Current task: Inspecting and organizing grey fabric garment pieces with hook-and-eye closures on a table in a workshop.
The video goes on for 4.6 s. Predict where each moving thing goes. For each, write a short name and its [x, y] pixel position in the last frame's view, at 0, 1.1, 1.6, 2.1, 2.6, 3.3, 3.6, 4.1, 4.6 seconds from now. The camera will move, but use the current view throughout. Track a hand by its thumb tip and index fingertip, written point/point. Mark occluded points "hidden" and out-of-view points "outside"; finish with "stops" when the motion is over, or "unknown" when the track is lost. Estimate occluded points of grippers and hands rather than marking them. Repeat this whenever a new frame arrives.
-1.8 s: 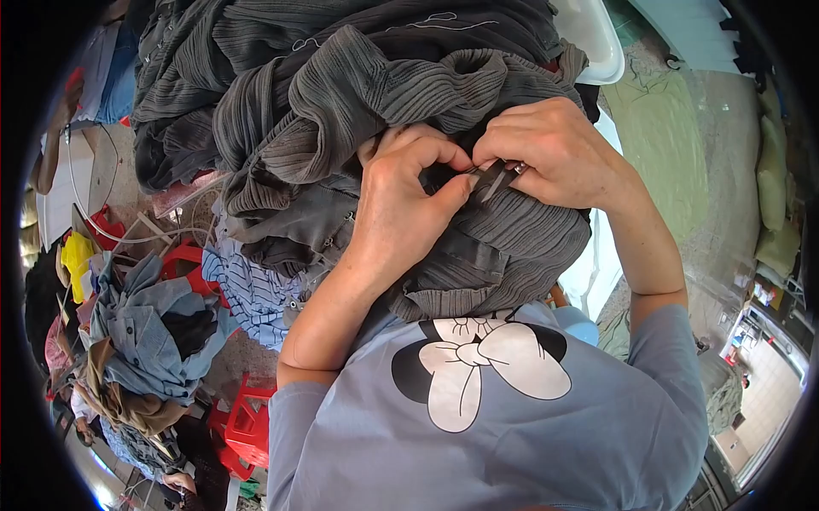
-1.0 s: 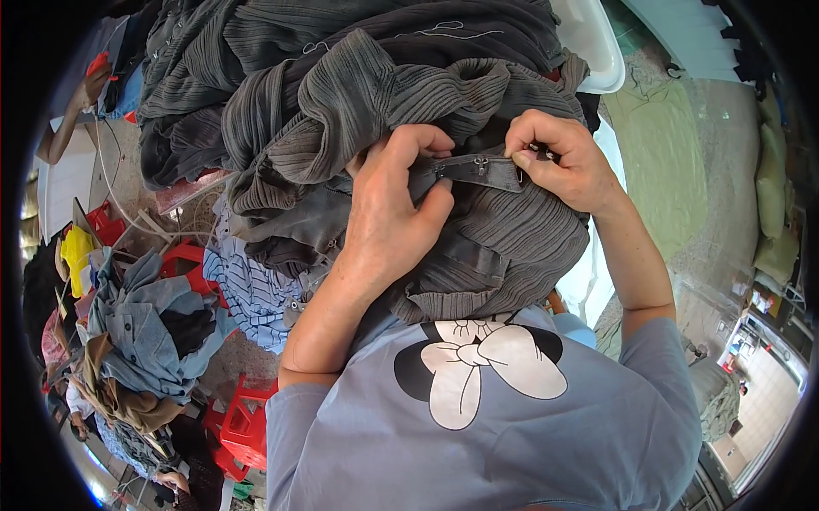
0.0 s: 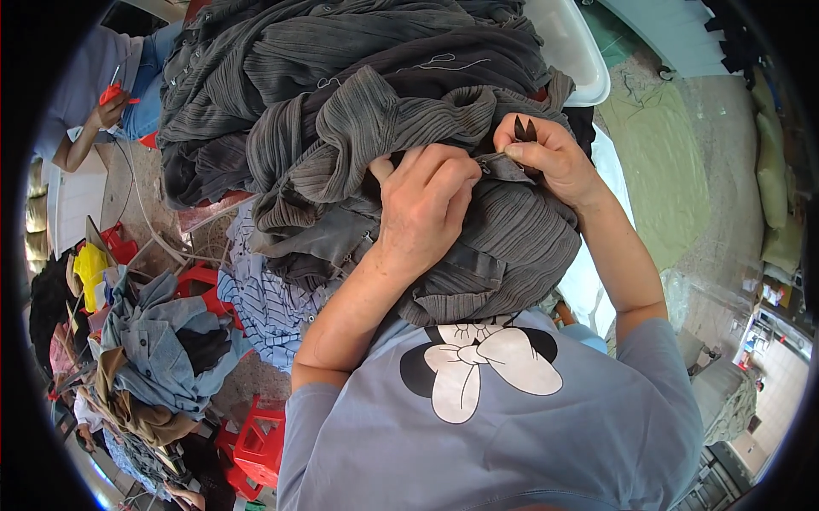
grey ribbed garment with metal hooks: [476, 185] [445, 201] [444, 203] [442, 195] [460, 193] [454, 199] [456, 194] [467, 197] [464, 197]
black thread snips: [526, 138] [509, 190] [507, 160] [504, 153] [507, 179] [514, 188] [526, 161] [503, 174] [509, 186]
left hand: [465, 184]/[469, 174] [402, 219]/[401, 170] [394, 211]/[393, 159] [388, 207]/[400, 171] [445, 205]/[447, 169] [458, 211]/[450, 169] [463, 201]/[464, 166] [463, 193]/[455, 152] [469, 201]/[458, 158]
right hand: [506, 148]/[502, 156] [501, 199]/[489, 178] [485, 174]/[485, 164] [493, 164]/[482, 148] [494, 191]/[489, 172] [498, 201]/[496, 191] [493, 172]/[498, 165] [502, 185]/[507, 160] [506, 201]/[511, 172]

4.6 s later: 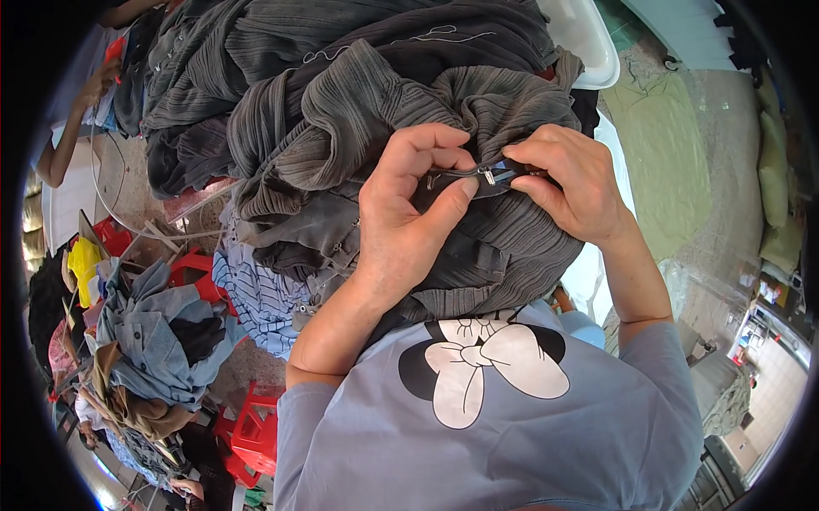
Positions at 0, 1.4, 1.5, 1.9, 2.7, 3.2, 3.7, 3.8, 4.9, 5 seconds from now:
grey ribbed garment with metal hooks: [463, 181] [458, 187] [457, 186] [456, 199] [450, 190] [450, 191] [457, 176] [464, 177] [474, 175] [472, 174]
black thread snips: [512, 170] [504, 172] [515, 167] [522, 184] [536, 170] [533, 175] [546, 135] [540, 142] [519, 149] [517, 151]
left hand: [469, 186]/[457, 138] [477, 188]/[460, 137] [477, 189]/[457, 134] [474, 194]/[445, 110] [461, 200]/[452, 174] [458, 196]/[451, 182] [416, 176]/[414, 172] [444, 177]/[437, 157] [454, 152]/[456, 144] [455, 152]/[452, 144]
right hand: [508, 186]/[515, 155] [508, 183]/[508, 159] [510, 175]/[511, 152] [505, 193]/[500, 168] [517, 181]/[511, 165] [515, 182]/[509, 166] [522, 137]/[520, 126] [515, 146]/[509, 129] [512, 156]/[496, 133] [509, 160]/[497, 135]

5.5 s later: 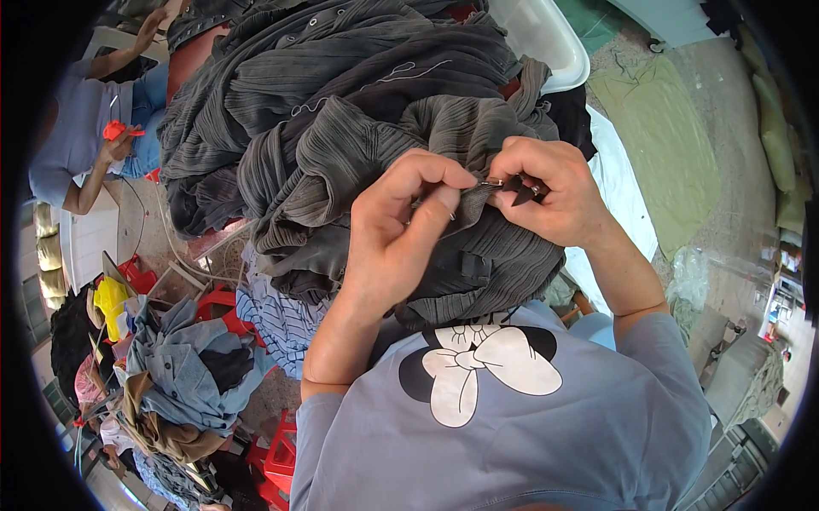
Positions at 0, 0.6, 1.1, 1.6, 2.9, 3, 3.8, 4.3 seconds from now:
grey ribbed garment with metal hooks: [466, 201] [494, 224] [506, 230] [506, 234] [502, 233] [503, 234] [530, 237] [531, 243]
black thread snips: [525, 189] [555, 230] [549, 219] [549, 225] [559, 230] [557, 231] [567, 233] [567, 239]
left hand: [458, 193]/[464, 178] [497, 238]/[498, 209] [501, 214]/[507, 208] [505, 212]/[508, 206] [516, 210]/[522, 206] [519, 209]/[526, 205] [545, 209]/[537, 208] [548, 219]/[544, 216]
right hand: [500, 198]/[498, 181] [551, 241]/[553, 226] [541, 229]/[538, 209] [536, 228]/[535, 215] [544, 235]/[539, 220] [540, 235]/[535, 221] [565, 237]/[562, 227] [551, 238]/[550, 233]

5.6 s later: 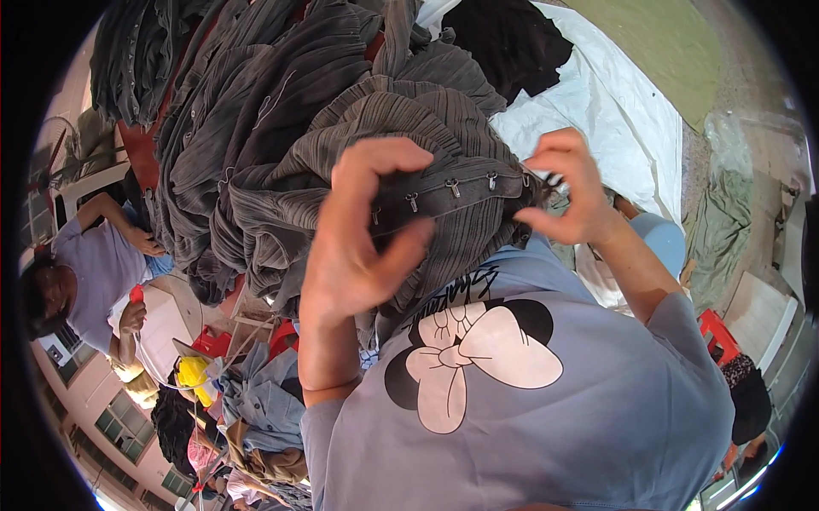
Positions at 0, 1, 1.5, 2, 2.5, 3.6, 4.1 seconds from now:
grey ribbed garment with metal hooks: [429, 194] [445, 191] [457, 192] [460, 194] [447, 189] [434, 189] [434, 187]
black thread snips: [546, 187] [515, 189] [486, 169] [483, 176] [519, 153] [476, 162] hidden
left hand: [417, 223]/[419, 161] [432, 212]/[445, 165] [445, 211]/[450, 203] [447, 208]/[450, 203] [430, 216]/[428, 200] [410, 215]/[402, 195] [411, 216]/[403, 192]
right hand: [524, 206]/[530, 166] [493, 201]/[495, 164] [494, 178]/[495, 149] [491, 192]/[490, 163] [509, 169]/[500, 147] [482, 169]/[472, 147] [479, 169]/[475, 151]

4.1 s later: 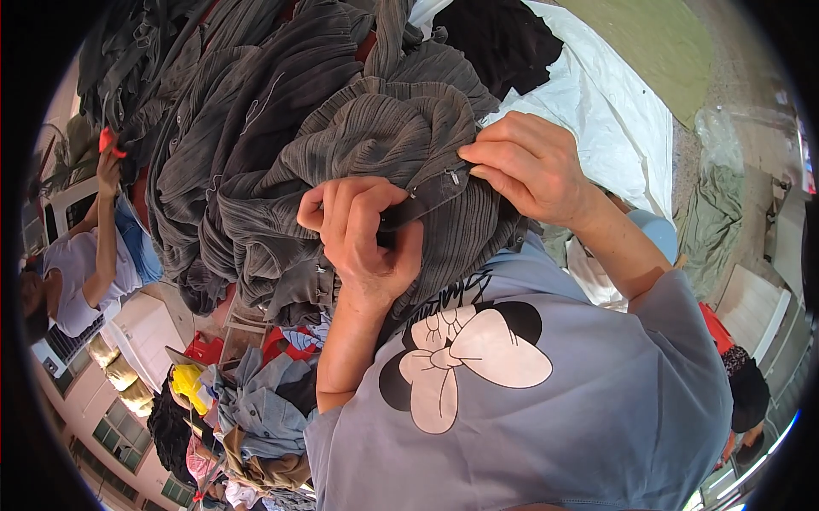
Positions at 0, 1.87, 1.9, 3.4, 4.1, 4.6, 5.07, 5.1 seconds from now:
grey ribbed garment with metal hooks: [429, 192] [396, 176] [398, 177] [407, 179] [399, 187] [429, 176] [426, 169] [426, 169]
black thread snips: hidden [474, 170] [476, 171] [484, 110] [485, 131] [470, 140] [484, 140] [486, 137]
left hand: [405, 222]/[397, 198] [405, 198]/[380, 170] [420, 187]/[395, 165] [380, 164]/[379, 155] [339, 164]/[346, 162] [410, 141]/[412, 133] [422, 131]/[414, 136] [419, 130]/[412, 136]
right hand: [474, 173]/[471, 154] [474, 158]/[459, 146] [474, 160]/[459, 149] [471, 115]/[464, 106] [479, 137]/[469, 124] [461, 150]/[460, 134] [472, 152]/[470, 134] [474, 149]/[472, 130]

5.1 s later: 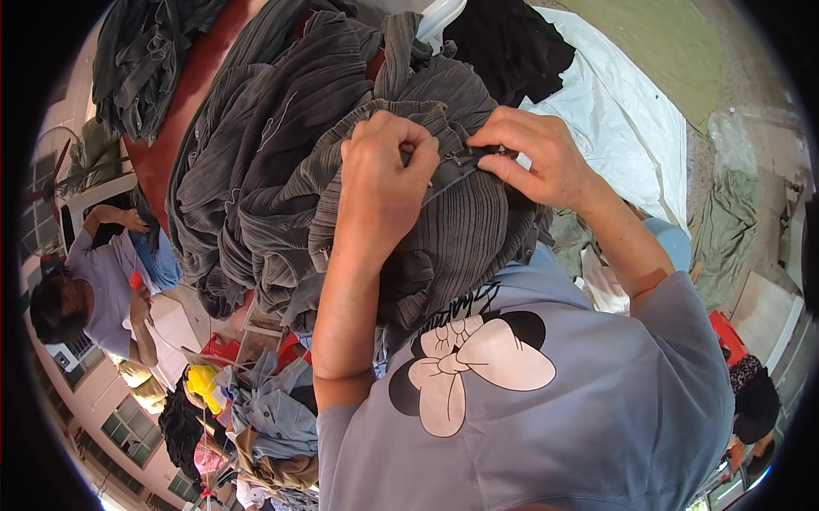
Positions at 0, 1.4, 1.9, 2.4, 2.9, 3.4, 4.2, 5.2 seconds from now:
grey ribbed garment with metal hooks: [438, 184] [430, 182] [429, 183] [428, 180] [429, 179] [417, 191] [379, 212] [377, 220]
black thread snips: [495, 152] [475, 138] [476, 136] [478, 133] [475, 128] [466, 130] [450, 166] [469, 244]
left hand: [430, 146]/[424, 152] [438, 130]/[432, 134] [445, 134]/[437, 136] [438, 128]/[438, 132] [430, 127]/[430, 133] [404, 115]/[410, 119] [332, 204]/[332, 206] [401, 224]/[424, 214]
right hand: [484, 164]/[481, 146] [471, 149]/[470, 131] [474, 147]/[466, 139] [475, 143]/[465, 138] [478, 134]/[468, 121] [467, 133]/[459, 125] [446, 178]/[441, 157] [465, 220]/[451, 208]

